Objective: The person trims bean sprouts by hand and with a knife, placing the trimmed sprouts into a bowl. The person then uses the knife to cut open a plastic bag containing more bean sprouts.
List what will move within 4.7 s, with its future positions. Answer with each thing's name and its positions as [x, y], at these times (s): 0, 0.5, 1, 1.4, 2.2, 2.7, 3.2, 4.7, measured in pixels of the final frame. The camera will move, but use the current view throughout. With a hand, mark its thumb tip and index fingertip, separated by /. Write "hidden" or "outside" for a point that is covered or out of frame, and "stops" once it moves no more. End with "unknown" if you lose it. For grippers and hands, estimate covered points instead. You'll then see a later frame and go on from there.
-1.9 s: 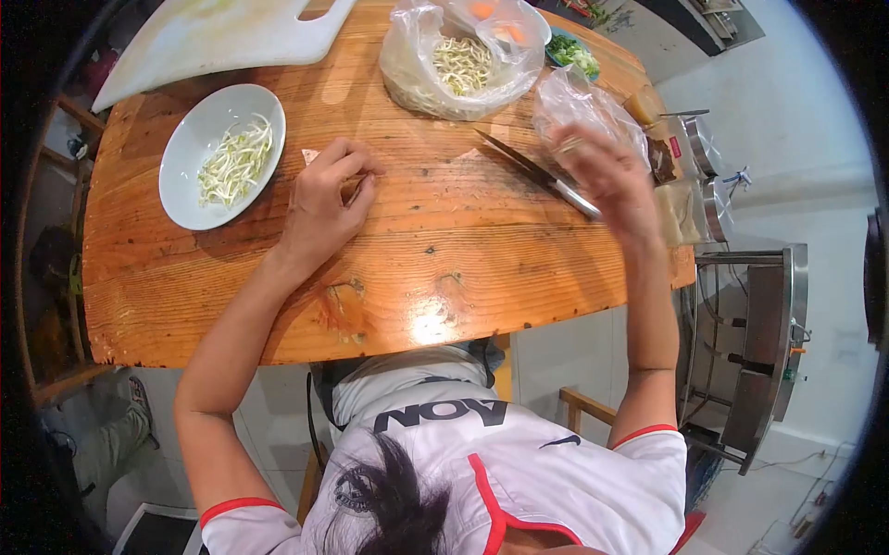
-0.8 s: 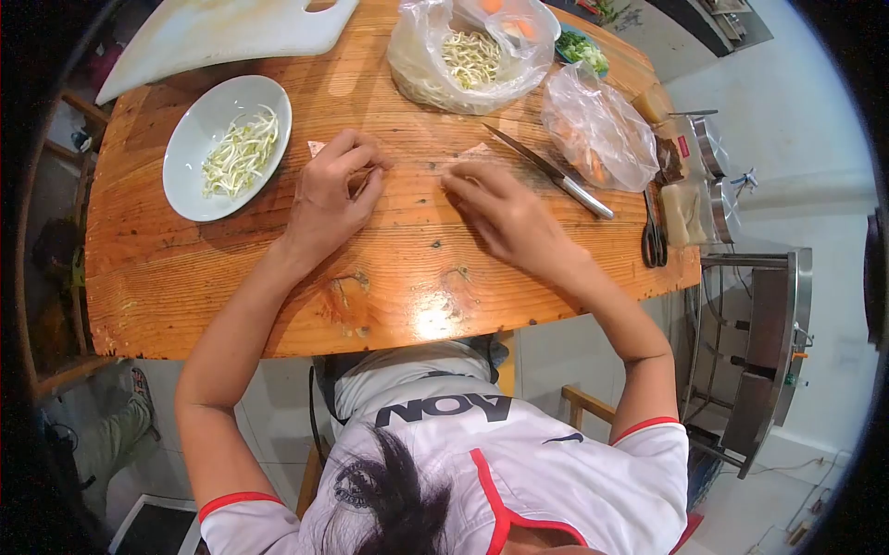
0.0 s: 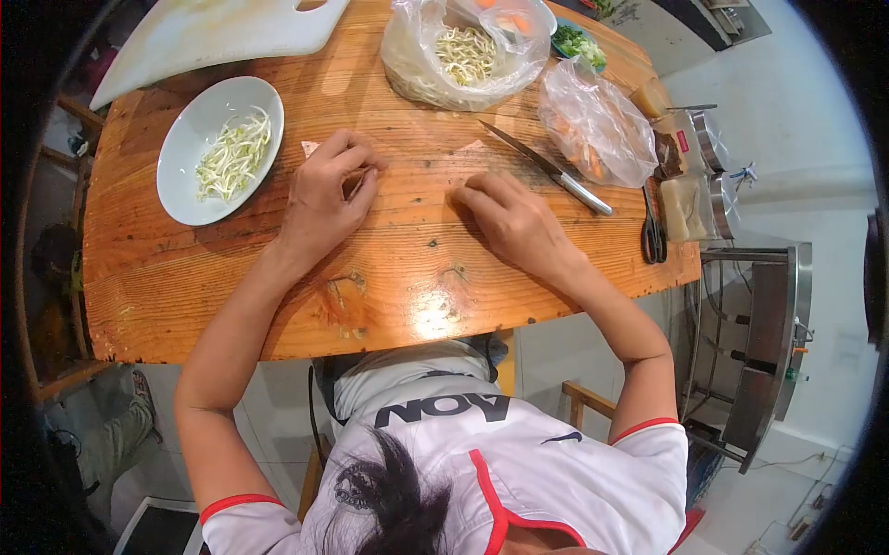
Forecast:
kitchen knife with metal handle: [549, 168] [549, 168] [549, 168] [549, 168] [549, 168] [543, 164] [559, 139] [484, 90]
left hand: [371, 173]/[376, 166] [371, 173]/[374, 165] [370, 173]/[377, 166] [369, 173]/[376, 166] [389, 170]/[373, 173] [478, 50]/[495, 40] [433, 52]/[445, 11] [412, 57]/[423, 29]
right hand: [472, 216]/[461, 192] [487, 226]/[469, 201] [502, 228]/[487, 205] [593, 155]/[591, 138] [645, 122]/[641, 109] [570, 192]/[575, 161] [581, 196]/[601, 162] [507, 133]/[511, 124]

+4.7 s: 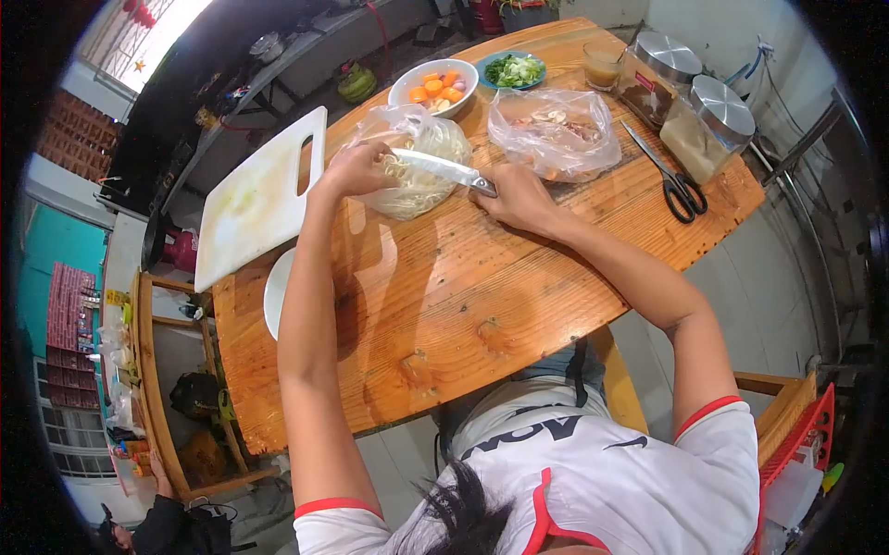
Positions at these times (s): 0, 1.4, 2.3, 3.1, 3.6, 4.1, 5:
kitchen knife with metal handle: [451, 171] [447, 177] [445, 193] [499, 123] [501, 128] [502, 130] [501, 137]
clear plastic bag of vegetable peels: [554, 133] [543, 150] [520, 158] [507, 192] stops
handful of bean sprouts: hidden hidden hidden [382, 159] [371, 146] [374, 151] [379, 145]
left hand: [388, 181]/[386, 154] [377, 183]/[376, 151] [367, 176]/[364, 154] [377, 180]/[377, 148] [360, 151]/[362, 126] [362, 163]/[364, 135] [375, 161]/[369, 125]
right hand: [478, 197]/[481, 186] [490, 219]/[502, 209] [476, 222]/[466, 192] [506, 166]/[510, 147] [510, 168]/[512, 147] [515, 175]/[518, 157] [514, 182]/[517, 164]

